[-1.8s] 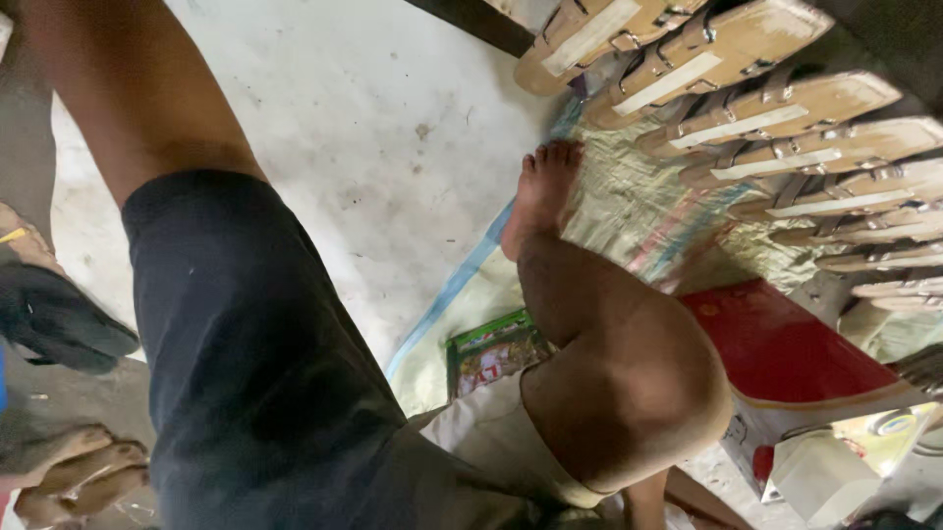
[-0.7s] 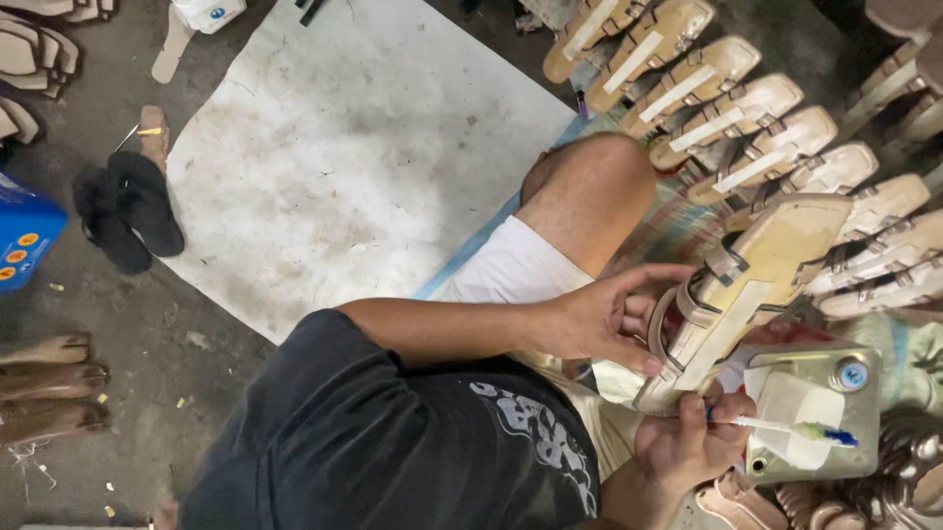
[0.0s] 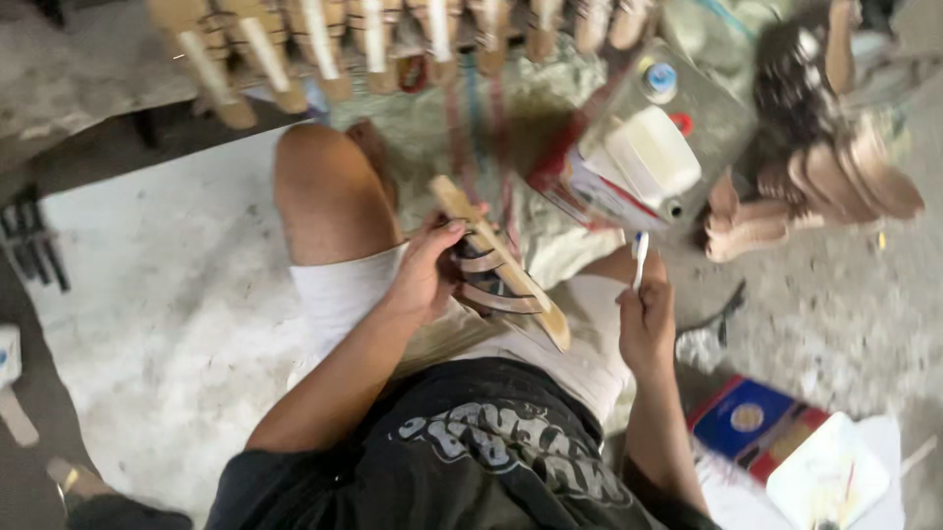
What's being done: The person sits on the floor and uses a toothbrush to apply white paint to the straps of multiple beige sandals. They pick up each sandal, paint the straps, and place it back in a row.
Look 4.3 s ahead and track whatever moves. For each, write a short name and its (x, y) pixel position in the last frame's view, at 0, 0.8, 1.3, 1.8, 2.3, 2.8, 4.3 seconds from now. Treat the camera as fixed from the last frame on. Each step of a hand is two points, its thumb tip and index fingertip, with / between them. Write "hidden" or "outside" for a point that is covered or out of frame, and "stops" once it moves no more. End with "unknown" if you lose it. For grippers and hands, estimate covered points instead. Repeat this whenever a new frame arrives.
beige strappy sandal: (498, 265) (470, 274) (494, 239) (495, 237) (506, 253) (523, 293) (531, 334)
white and blue toothbrush: (639, 265) (699, 194) (546, 296) (553, 290) (551, 302) (557, 311) (570, 329)
left hand: (457, 230)/(477, 209) (485, 319)/(445, 228) (509, 311)/(493, 284) (509, 312)/(508, 298) (512, 327)/(509, 311) (522, 355)/(517, 295) (531, 387)/(521, 255)
right hand: (630, 288)/(642, 270) (716, 207)/(708, 192) (562, 321)/(562, 303) (567, 299)/(573, 292) (561, 316)/(566, 303) (568, 317)/(574, 309) (583, 318)/(592, 309)

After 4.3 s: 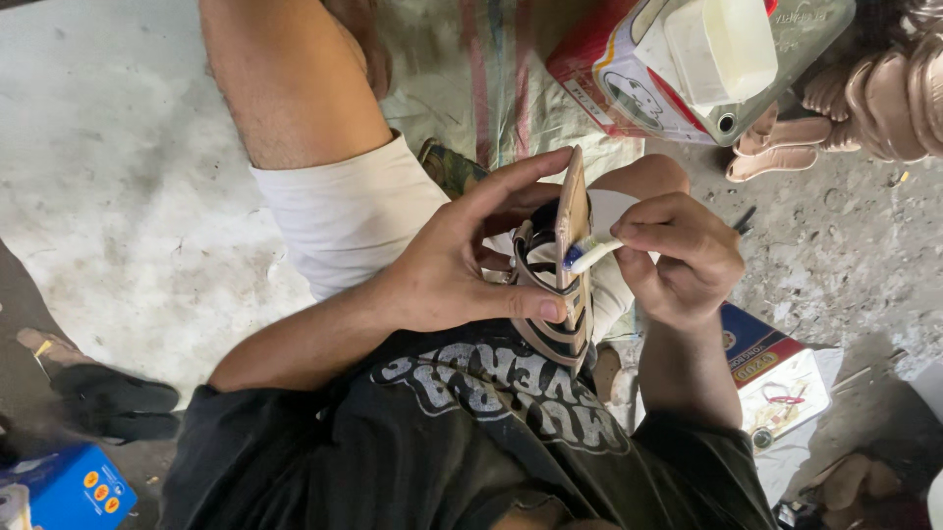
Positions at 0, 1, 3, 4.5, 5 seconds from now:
beige strappy sandal: (564, 258) (479, 250) (477, 241) (538, 234) (545, 239)
white and blue toothbrush: (601, 250) hidden hidden (588, 236) (597, 209)
left hand: (559, 319)/(562, 155) (434, 149)/(513, 185) (441, 150)/(478, 124) (529, 204)/(535, 126) (535, 216)/(545, 136)
right hand: (618, 238)/(632, 229) (772, 55)/(755, 41) unknown

